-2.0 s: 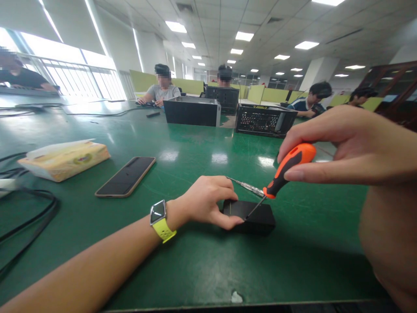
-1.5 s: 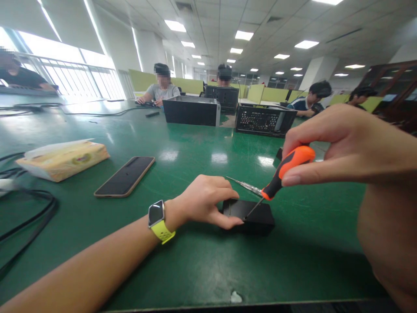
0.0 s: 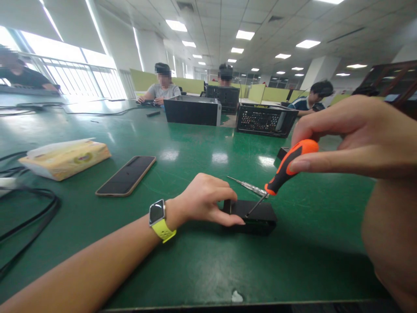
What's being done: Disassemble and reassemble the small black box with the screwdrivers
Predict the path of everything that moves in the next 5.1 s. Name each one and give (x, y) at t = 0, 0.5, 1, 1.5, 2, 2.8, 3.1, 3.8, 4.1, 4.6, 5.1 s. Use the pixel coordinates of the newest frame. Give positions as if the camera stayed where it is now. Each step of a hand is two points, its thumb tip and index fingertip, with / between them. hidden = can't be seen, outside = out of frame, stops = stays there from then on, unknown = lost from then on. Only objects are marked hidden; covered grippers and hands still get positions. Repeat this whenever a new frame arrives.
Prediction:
orange and black screwdriver: (282, 173) (271, 170) (272, 170) (279, 173) (271, 170) (268, 169) (264, 169) (269, 170) (269, 169) (267, 170) (263, 169)
right hand: (292, 167)/(297, 165) (291, 166)/(269, 148) (286, 165)/(277, 154) (282, 171)/(296, 167) (278, 168)/(262, 156) (264, 159)/(257, 150) (268, 160)/(256, 145) (268, 161)/(258, 151) (275, 160)/(256, 145) (268, 156)/(257, 150) (266, 156)/(251, 141)

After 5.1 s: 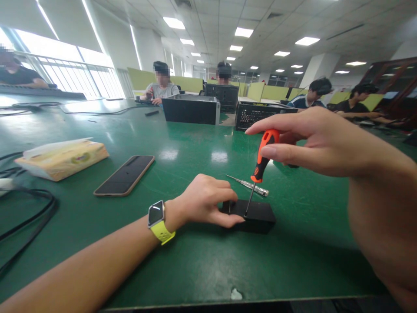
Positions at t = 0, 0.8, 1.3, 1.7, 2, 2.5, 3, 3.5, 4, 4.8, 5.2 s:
orange and black screwdriver: (260, 168) (263, 167) (264, 171) (266, 156) (265, 153) (258, 176) stops
clear tester screwdriver: (249, 185) (249, 185) (249, 185) (249, 185) (249, 185) (249, 185) (249, 185) (249, 185) (250, 185) (289, 183) (292, 182)
left hand: (242, 220)/(233, 205) (242, 220)/(233, 206) (242, 221)/(233, 205) (242, 222)/(232, 206) (241, 225)/(232, 205) (245, 222)/(236, 205) (245, 219)/(239, 202) (243, 221)/(240, 199) (242, 231)/(241, 200) (242, 227)/(239, 202) (242, 227)/(239, 203)
right hand: (263, 155)/(249, 140) (275, 155)/(251, 138) (262, 158)/(258, 157) (273, 145)/(270, 143) (274, 149)/(277, 153) (262, 180)/(262, 178) (261, 184)/(260, 176) (260, 182)/(260, 176) (255, 193)/(260, 189) (291, 164)/(290, 164) (294, 163)/(294, 162)

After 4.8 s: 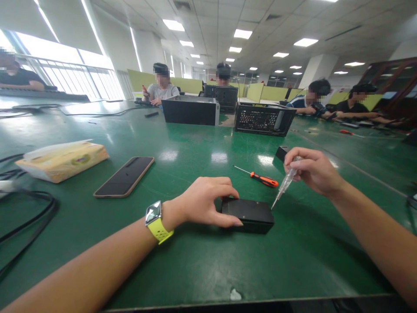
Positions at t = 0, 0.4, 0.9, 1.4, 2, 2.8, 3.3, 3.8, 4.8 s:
clear tester screwdriver: (286, 183) (289, 183) (291, 191) (284, 203) (281, 215) (269, 186) (276, 229) (269, 231) (256, 225)
left hand: (242, 227)/(239, 202) (241, 228)/(238, 203) (241, 228)/(238, 203) (241, 227)/(238, 204) (242, 229)/(236, 205) (239, 238)/(236, 207) (238, 239)/(223, 206) (233, 237)/(229, 205) (232, 235)/(232, 203)
right hand: (290, 165)/(289, 164) (293, 163)/(293, 163) (300, 184)/(298, 184) (294, 204)/(288, 203) (294, 223)/(287, 219) (264, 191)/(266, 196) (266, 253)/(253, 213) (254, 233)/(254, 213) (253, 229)/(258, 217)

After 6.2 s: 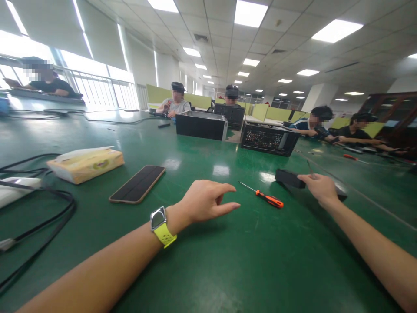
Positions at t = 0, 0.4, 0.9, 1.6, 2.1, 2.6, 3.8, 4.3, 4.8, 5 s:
orange and black screwdriver: (265, 197) (265, 197) (265, 197) (266, 196) (278, 183) (267, 208) (226, 174) (237, 187) (238, 189) (242, 188)
clear tester screwdriver: hidden (286, 206) (285, 201) (276, 202) stops
small black box: (291, 179) (249, 212) (253, 226) (254, 227) (253, 227) (254, 226) (251, 227) stops
left hand: (238, 207)/(235, 193) (242, 224)/(238, 200) (245, 234)/(242, 213) (245, 234)/(241, 214) (249, 225)/(246, 202) (247, 201)/(249, 193) (239, 175)/(239, 178) (249, 193)/(245, 196) (251, 198)/(247, 196) (255, 200)/(244, 169)
right hand: (298, 176)/(301, 180) (266, 216)/(259, 205) (274, 204)/(268, 199) (271, 197)/(274, 192) (285, 178)/(286, 186) (287, 204)/(281, 206) (256, 252)/(251, 224) (258, 244)/(253, 223) stops

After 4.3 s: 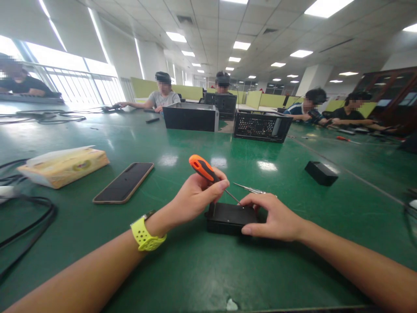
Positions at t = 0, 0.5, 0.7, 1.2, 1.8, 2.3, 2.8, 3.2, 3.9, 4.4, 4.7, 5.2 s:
orange and black screwdriver: (212, 177) (216, 180) (220, 179) (251, 168) (242, 177) (237, 179) (244, 181) (243, 181) (238, 181) stops
small black box: (233, 219) (233, 219) (233, 219) (235, 217) (233, 218) (233, 218) (236, 218) (240, 211) stops
left hand: (229, 183)/(227, 186) (231, 188)/(229, 187) (236, 189)/(224, 157) (261, 154)/(254, 143) (252, 162)/(240, 157) (255, 162)/(224, 159) (247, 170)/(242, 163) (249, 165)/(234, 158) (247, 165)/(230, 161) (251, 163)/(225, 155) (251, 161)/(223, 153) (251, 164)/(226, 160)
right hand: (243, 234)/(239, 212) (243, 233)/(240, 213) (243, 232)/(241, 213) (244, 231)/(241, 211) (244, 232)/(241, 213) (243, 231)/(241, 212) (245, 230)/(242, 212) (248, 218)/(243, 205) stops

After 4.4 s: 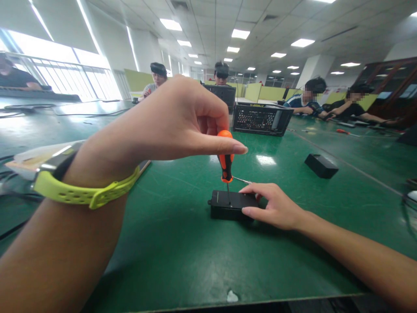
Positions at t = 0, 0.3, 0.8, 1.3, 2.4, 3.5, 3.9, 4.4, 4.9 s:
orange and black screwdriver: (227, 168) (227, 168) (226, 170) (234, 169) (227, 169) (241, 165) stops
left hand: (247, 151)/(218, 144) (246, 148)/(216, 142) (247, 152)/(219, 149) (240, 152)/(247, 145) (252, 149)/(214, 144) (248, 152)/(245, 147) (249, 152)/(244, 147) (254, 145)/(239, 143) (253, 147)/(236, 143)

